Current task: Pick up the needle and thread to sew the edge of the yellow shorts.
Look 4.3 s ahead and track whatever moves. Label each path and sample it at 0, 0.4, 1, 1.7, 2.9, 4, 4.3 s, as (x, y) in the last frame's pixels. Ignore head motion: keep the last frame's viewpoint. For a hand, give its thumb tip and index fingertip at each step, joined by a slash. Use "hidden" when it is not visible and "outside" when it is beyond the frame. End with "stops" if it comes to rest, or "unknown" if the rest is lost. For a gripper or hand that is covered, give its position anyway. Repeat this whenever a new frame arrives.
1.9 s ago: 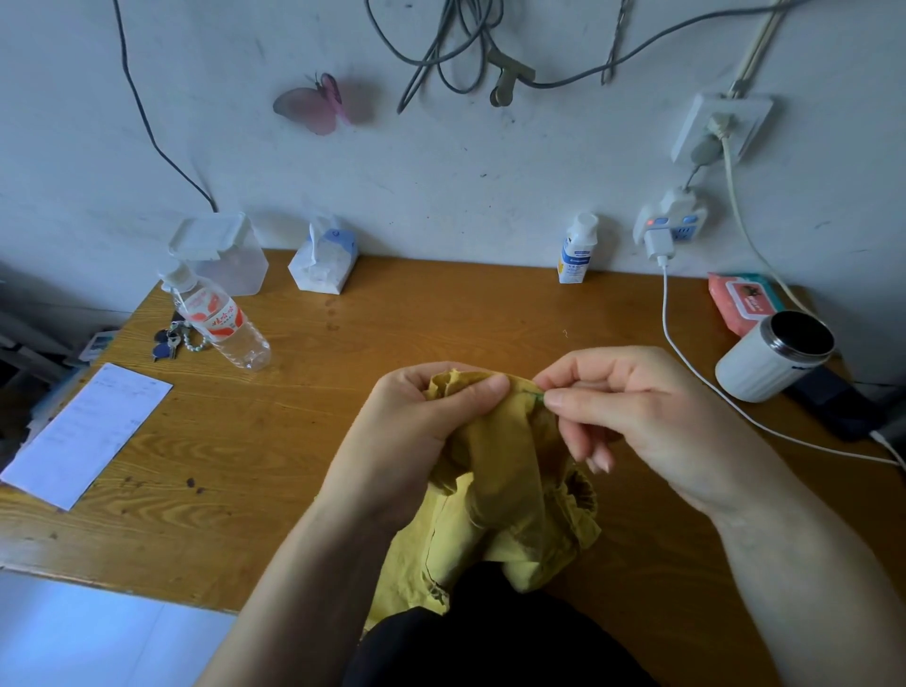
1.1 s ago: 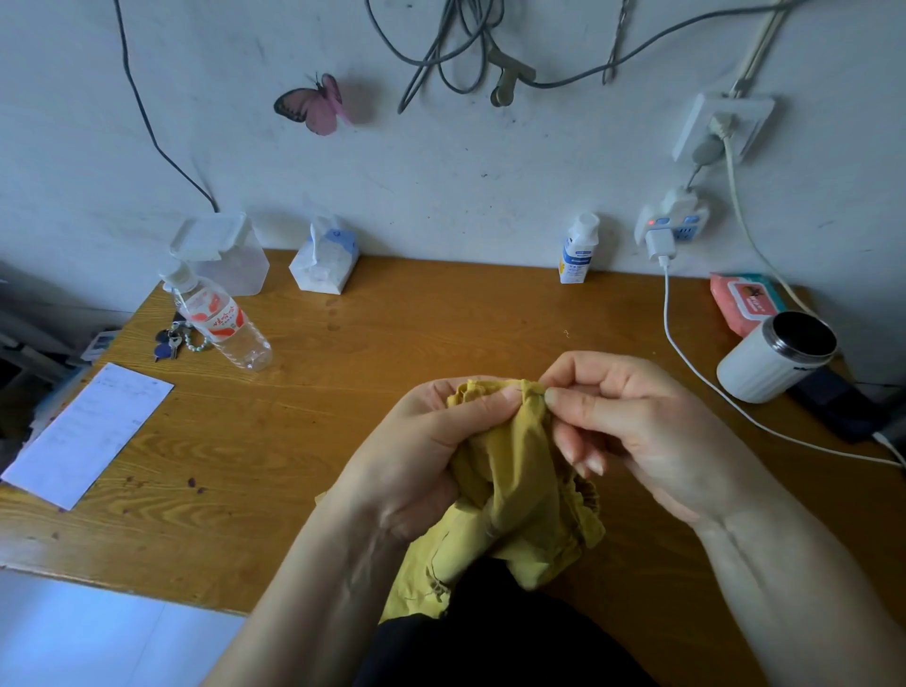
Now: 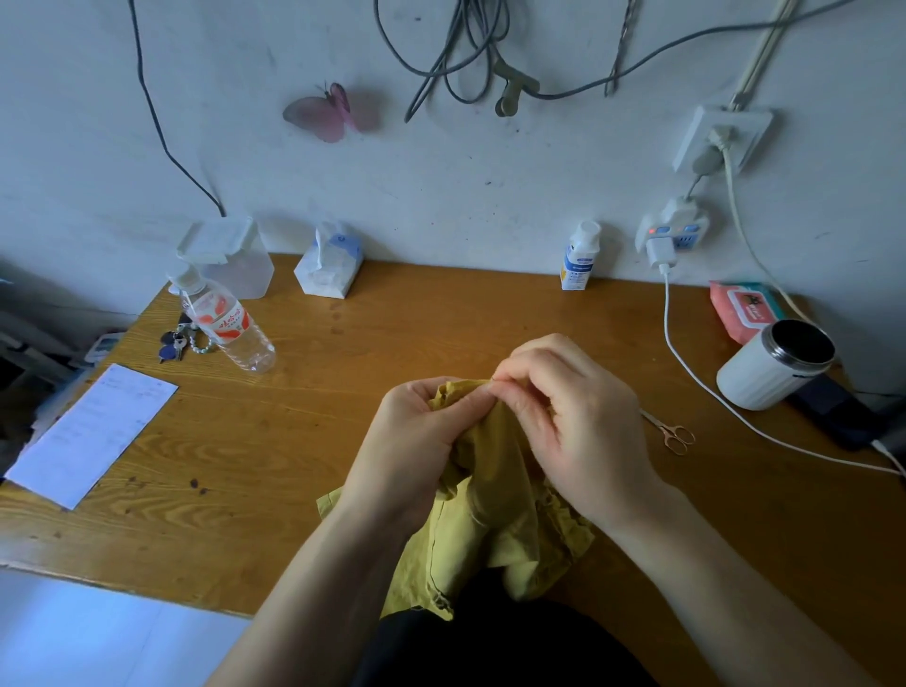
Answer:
yellow shorts: (481, 510) (475, 511) (465, 499) (441, 493) (469, 498) (478, 499) (479, 499)
sewing needle with green thread: (491, 382) (482, 385) (573, 323) (704, 337) (497, 379) (508, 391) (525, 387)
left hand: (503, 386)/(513, 403) (492, 385)/(502, 405) (443, 383)/(454, 392) (374, 364)/(386, 378) (460, 377)/(474, 383) (486, 386)/(496, 390) (479, 395)/(483, 390)
right hand: (495, 370)/(499, 377) (492, 369)/(492, 379) (560, 331)/(552, 342) (701, 331)/(698, 335) (506, 382)/(499, 387) (501, 390)/(494, 404) (516, 386)/(513, 403)

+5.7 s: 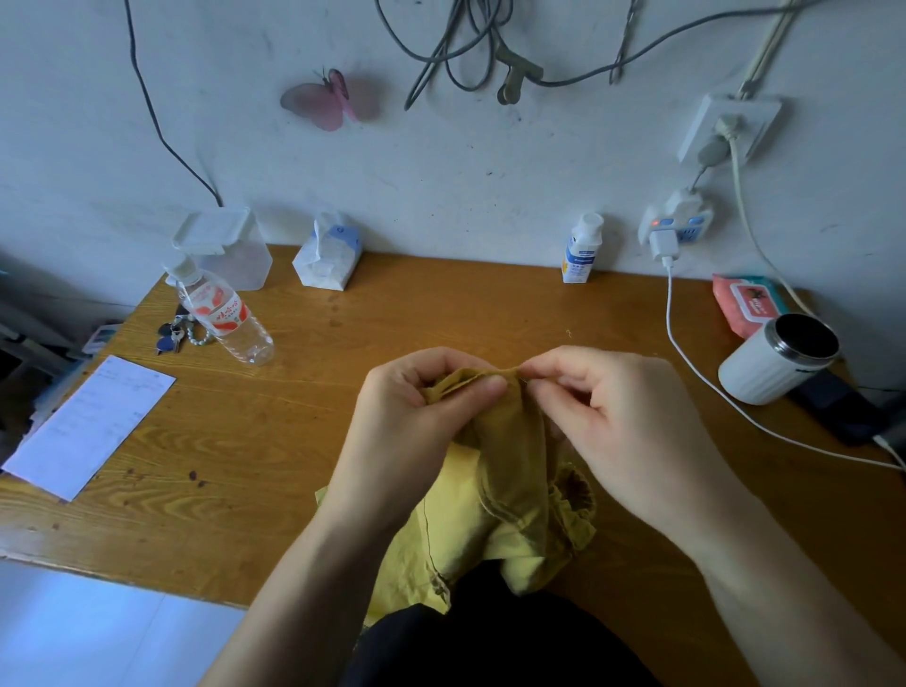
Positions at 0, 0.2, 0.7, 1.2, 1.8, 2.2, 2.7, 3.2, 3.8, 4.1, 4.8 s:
yellow shorts: (490, 499) (486, 495) (502, 495) (507, 500) (507, 501) (508, 507) (503, 505) (492, 509) (491, 505) (489, 501) (481, 495)
sewing needle with green thread: (518, 373) (531, 379) (548, 395) (537, 391) (543, 385) (544, 393) (526, 387) (498, 394) (518, 376) (506, 369) (604, 302)
left hand: (511, 385)/(515, 385) (501, 379)/(508, 383) (517, 385)/(522, 395) (530, 399)/(535, 406) (534, 401)/(556, 419) (548, 411)/(559, 434) (528, 406)/(540, 411) (521, 405)/(529, 410) (526, 393)/(526, 407) (513, 381)/(517, 391) (480, 375)/(485, 377)
right hand: (525, 378)/(503, 373) (529, 380)/(520, 395) (552, 407)/(530, 407) (529, 399)/(533, 414) (544, 391)/(547, 395) (547, 395)/(540, 389) (524, 389)/(523, 381) (504, 382)/(503, 377) (533, 356)/(520, 368) (524, 356)/(517, 365) (587, 315)/(580, 337)

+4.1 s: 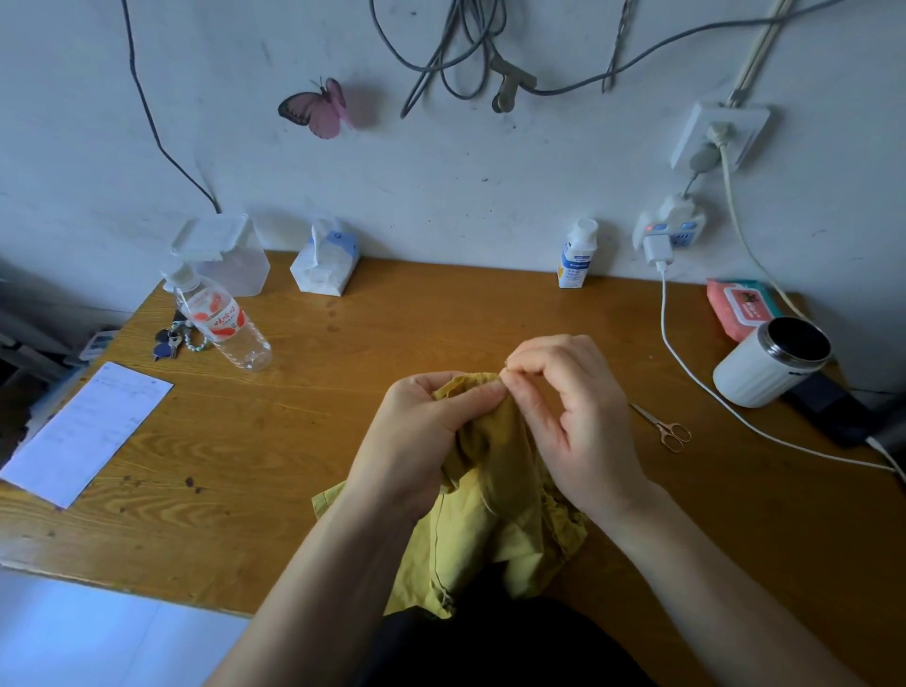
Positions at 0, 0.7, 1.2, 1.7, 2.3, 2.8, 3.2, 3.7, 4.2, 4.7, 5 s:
yellow shorts: (484, 504) (477, 498) (466, 495) (447, 491) (443, 491) (466, 496) (475, 499) (475, 501) (469, 495) (462, 474) (462, 473)
sewing needle with green thread: (501, 373) (596, 306) (708, 287) (732, 342) (738, 346) (562, 357) (526, 363) (514, 375) (538, 373) (583, 357) (590, 356)
left hand: (507, 385)/(511, 395) (476, 379)/(480, 381) (448, 378)/(448, 379) (400, 363)/(401, 361) (391, 361)/(390, 363) (466, 380)/(466, 384) (493, 389)/(499, 392) (504, 395)/(510, 398) (485, 397)/(486, 382) (414, 395)/(425, 361) (408, 365)/(418, 331)
right hand: (519, 360)/(511, 369) (581, 319)/(574, 341) (707, 295)/(705, 304) (721, 341)/(726, 346) (729, 346)/(733, 348) (557, 367)/(556, 382) (525, 369)/(519, 384) (514, 366)/(490, 364) (534, 375)/(542, 403) (579, 361)/(585, 383) (590, 362)/(596, 388)

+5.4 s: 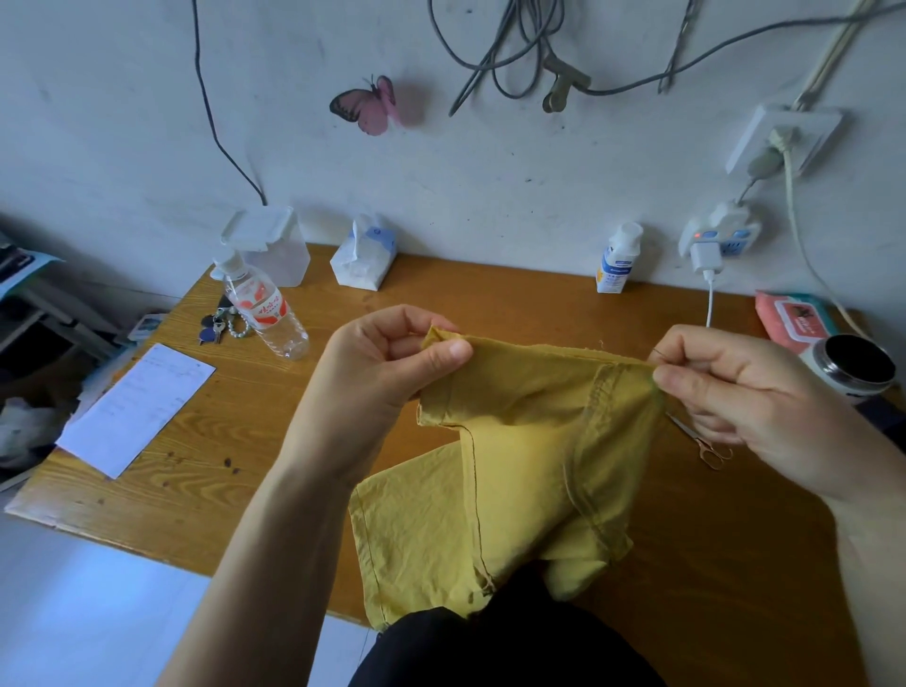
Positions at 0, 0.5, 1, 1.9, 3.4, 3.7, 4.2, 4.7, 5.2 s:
yellow shorts: (510, 475) (515, 476) (523, 498) (531, 497) (539, 494) (537, 492) (535, 495) (537, 506) (544, 509)
sewing needle with green thread: (653, 364) (638, 371) (625, 379) (603, 381) (599, 382) (581, 384) (569, 385) (578, 393) (576, 391)
left hand: (486, 360)/(468, 346) (455, 338)/(463, 329) (569, 426)/(550, 376) (547, 383)/(579, 383) (553, 381)/(551, 392) (548, 379)/(546, 387) (552, 380)/(550, 387) (564, 390)/(570, 387) (571, 394)/(578, 390)
right hand: (652, 370)/(653, 396) (639, 375)/(644, 404) (619, 385)/(630, 410) (592, 379)/(610, 416) (606, 375)/(597, 389) (593, 385)/(580, 396) (587, 388)/(574, 402) (588, 396)/(547, 373) (579, 395)/(549, 390)

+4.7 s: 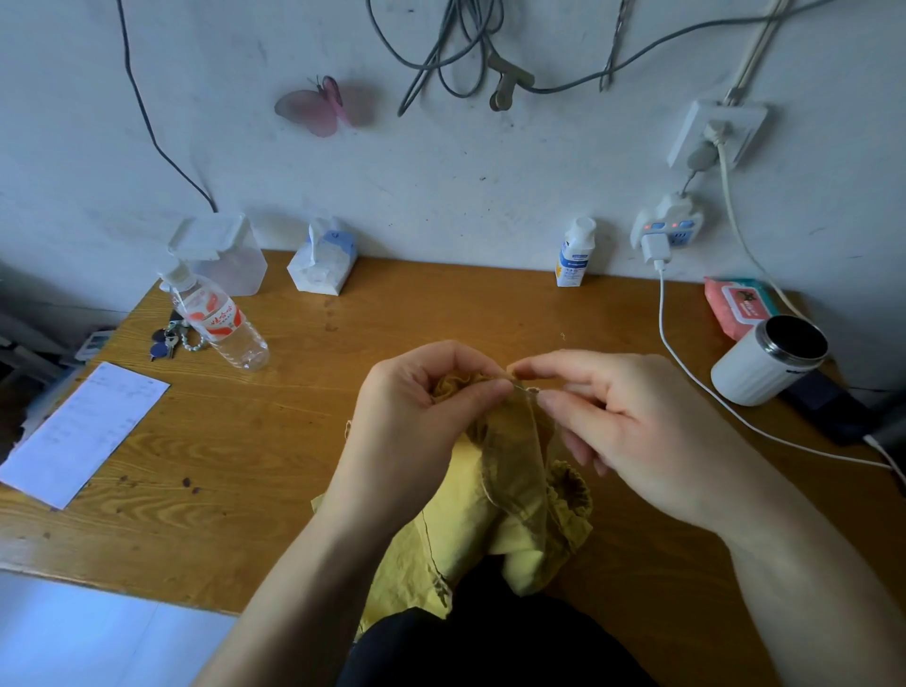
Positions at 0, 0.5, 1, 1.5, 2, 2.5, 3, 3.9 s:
sewing needle with green thread: (524, 387) (523, 385) (532, 380) (546, 397) (540, 390) (521, 383) (518, 375) (498, 375)
left hand: (509, 385)/(514, 381) (517, 389)/(522, 384) (516, 378)/(511, 383) (512, 399)/(528, 409) (515, 401)/(532, 406) (507, 396)/(525, 402) (510, 389)/(523, 392) (508, 380)/(512, 390)
right hand: (533, 389)/(493, 369) (526, 389)/(496, 385) (530, 384)/(523, 406) (549, 403)/(525, 415) (542, 396)/(530, 411) (527, 378)/(528, 381) (517, 379)/(513, 399) (512, 356)/(511, 365)

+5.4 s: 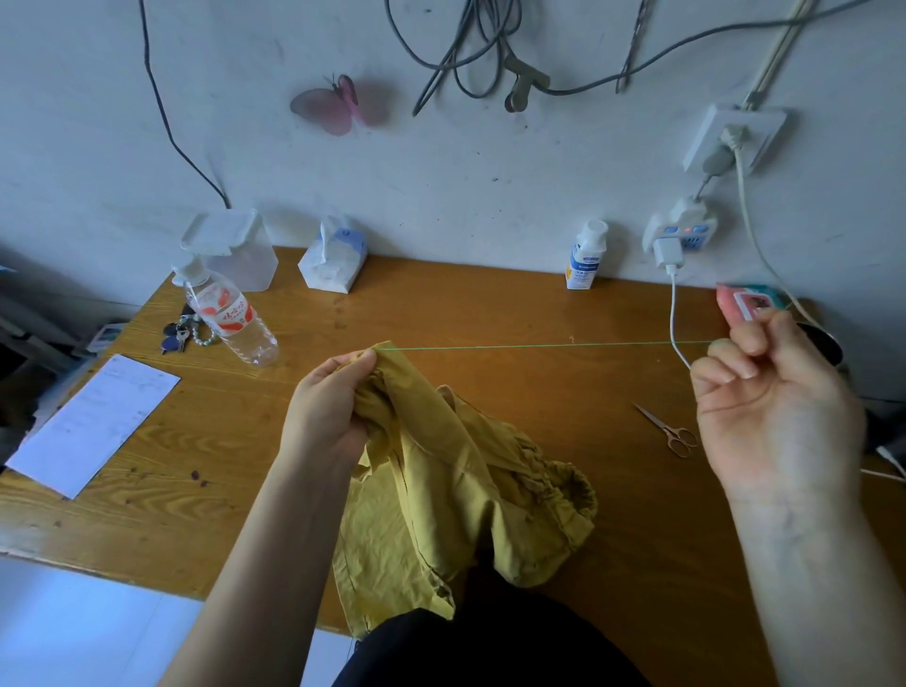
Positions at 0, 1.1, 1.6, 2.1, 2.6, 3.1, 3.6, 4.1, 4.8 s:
yellow shorts: (444, 490) (475, 496) (478, 497) (498, 505) (518, 510) (497, 509) (507, 516) stops
sewing needle with green thread: (764, 310) (502, 373) (509, 374) (516, 380) (528, 392) (534, 400) (553, 413) (555, 402) (541, 397)
left hand: (376, 350)/(374, 354) (477, 374)/(490, 379) (488, 374)/(500, 371) (496, 380)/(503, 378) (509, 407)/(518, 396) (513, 396)/(522, 402) (533, 414)/(544, 428) (534, 402)/(544, 413) (544, 397)/(553, 408)
right hand: (770, 308)/(747, 298) (516, 375)/(505, 380) (511, 385)/(487, 347) (522, 385)/(521, 391) (536, 394)/(531, 400) (529, 398)/(531, 410) (554, 418)/(544, 433) (557, 403)/(545, 388) (542, 389)/(541, 380)

